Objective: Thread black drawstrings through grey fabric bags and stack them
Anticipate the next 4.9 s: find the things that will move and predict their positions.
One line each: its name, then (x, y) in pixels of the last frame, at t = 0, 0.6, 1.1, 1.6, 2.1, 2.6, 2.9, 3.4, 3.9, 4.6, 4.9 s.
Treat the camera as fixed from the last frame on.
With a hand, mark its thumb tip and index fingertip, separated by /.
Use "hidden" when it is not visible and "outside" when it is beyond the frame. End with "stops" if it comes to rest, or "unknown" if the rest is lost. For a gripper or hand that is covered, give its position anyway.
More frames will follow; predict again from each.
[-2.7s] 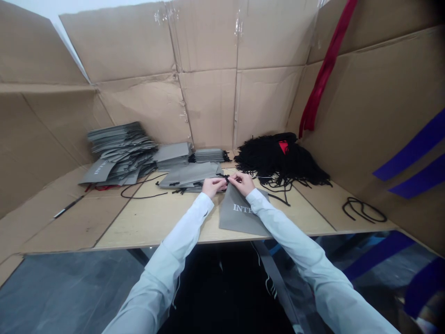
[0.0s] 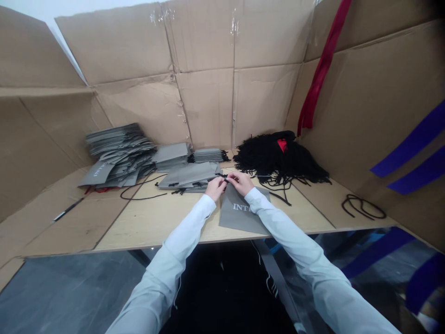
left hand: (227, 183)/(226, 186) (225, 182)/(226, 188) (223, 183)/(223, 187) (227, 179)/(224, 187) (226, 180)/(222, 185) (223, 184)/(217, 188) (222, 177)/(220, 186) (224, 181)/(220, 187) (220, 176)/(221, 178) (226, 183)/(225, 179) (225, 181)/(223, 177)

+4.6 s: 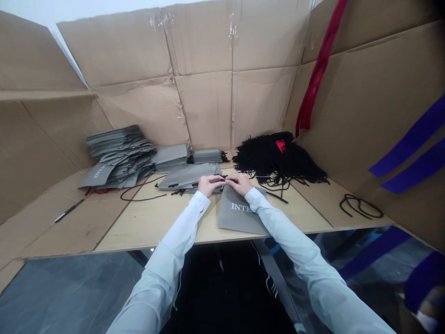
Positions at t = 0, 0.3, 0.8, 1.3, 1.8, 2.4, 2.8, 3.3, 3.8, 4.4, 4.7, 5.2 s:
left hand: (226, 183)/(224, 179) (225, 181)/(223, 178) (223, 180)/(222, 187) (218, 181)/(215, 188) (221, 182)/(218, 189) (219, 179)/(219, 185) (220, 183)/(219, 181) (224, 186)/(224, 182) (223, 184)/(222, 181) (225, 184)/(225, 182) (224, 182)/(223, 181) (225, 188)/(222, 174)

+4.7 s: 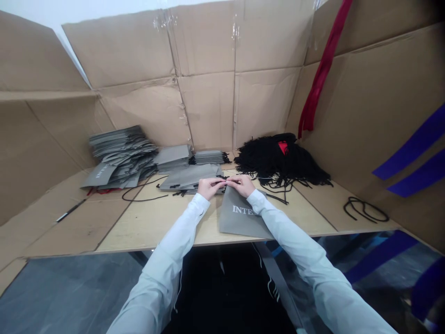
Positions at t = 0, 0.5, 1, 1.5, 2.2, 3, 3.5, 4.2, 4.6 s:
black drawstring: (225, 181) (225, 181) (225, 181) (224, 180) (223, 181) (225, 184) (226, 183) (225, 183) (233, 175)
left hand: (225, 183)/(225, 182) (226, 189)/(223, 174) (227, 186)/(226, 183) (225, 183)/(224, 181) (220, 184)/(220, 181) (223, 186)/(214, 179) (222, 188)/(225, 182) (224, 185)/(224, 183) (233, 206)/(234, 195)

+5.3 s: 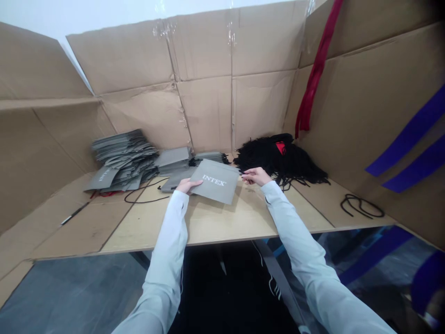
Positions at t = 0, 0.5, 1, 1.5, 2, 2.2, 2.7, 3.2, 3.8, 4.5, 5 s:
grey INTEX fabric bag: (214, 181) (208, 212) (214, 217) (214, 219) (213, 221) (209, 222) (224, 221) (237, 217) (228, 228) (234, 225) (248, 210)
black drawstring: (241, 175) (230, 185) (231, 180) (231, 181) (233, 184) (231, 187) (230, 180) (228, 176) (230, 179) (231, 179) (224, 177)
right hand: (242, 176)/(242, 174) (233, 184)/(232, 182) (231, 179)/(230, 180) (235, 178)/(235, 178) (237, 181)/(237, 181) (236, 185)/(235, 184) (234, 174)/(233, 176) (230, 168)/(228, 169) (231, 173)/(230, 171) (231, 177)/(232, 176) (226, 173)/(224, 170)

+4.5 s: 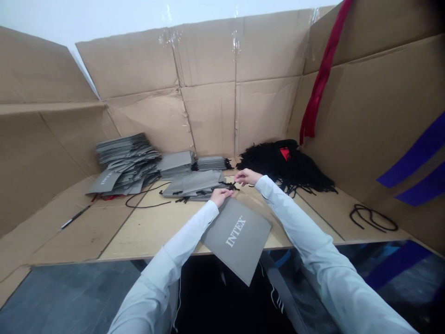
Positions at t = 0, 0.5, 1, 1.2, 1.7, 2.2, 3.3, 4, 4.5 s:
grey INTEX fabric bag: (236, 234) (251, 218) (257, 217) (253, 216) (256, 213) (249, 220) (253, 198) (231, 176) (230, 182)
black drawstring: (234, 186) (226, 183) (226, 188) (226, 187) (227, 190) (221, 189) (222, 190) (219, 192) (218, 193)
left hand: (234, 192)/(234, 196) (226, 188)/(228, 189) unknown
right hand: (233, 183)/(235, 182) (229, 179)/(226, 176) (224, 180)/(222, 180) (223, 185)/(221, 183) (225, 187)/(224, 186) (223, 190)/(220, 191) (225, 191)/(222, 189) (221, 191)/(219, 191) (220, 192)/(218, 192)

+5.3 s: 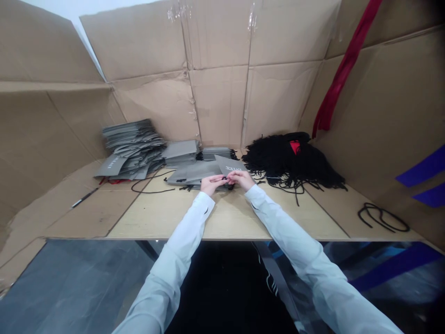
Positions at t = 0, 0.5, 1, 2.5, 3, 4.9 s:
grey INTEX fabric bag: (232, 170) (236, 176) (244, 179) (252, 183) (249, 182) (248, 178)
left hand: (227, 182)/(224, 176) (228, 184)/(227, 177) (228, 185)/(226, 177) (226, 180)/(227, 178) (226, 182)/(227, 179) (224, 184)/(225, 186)

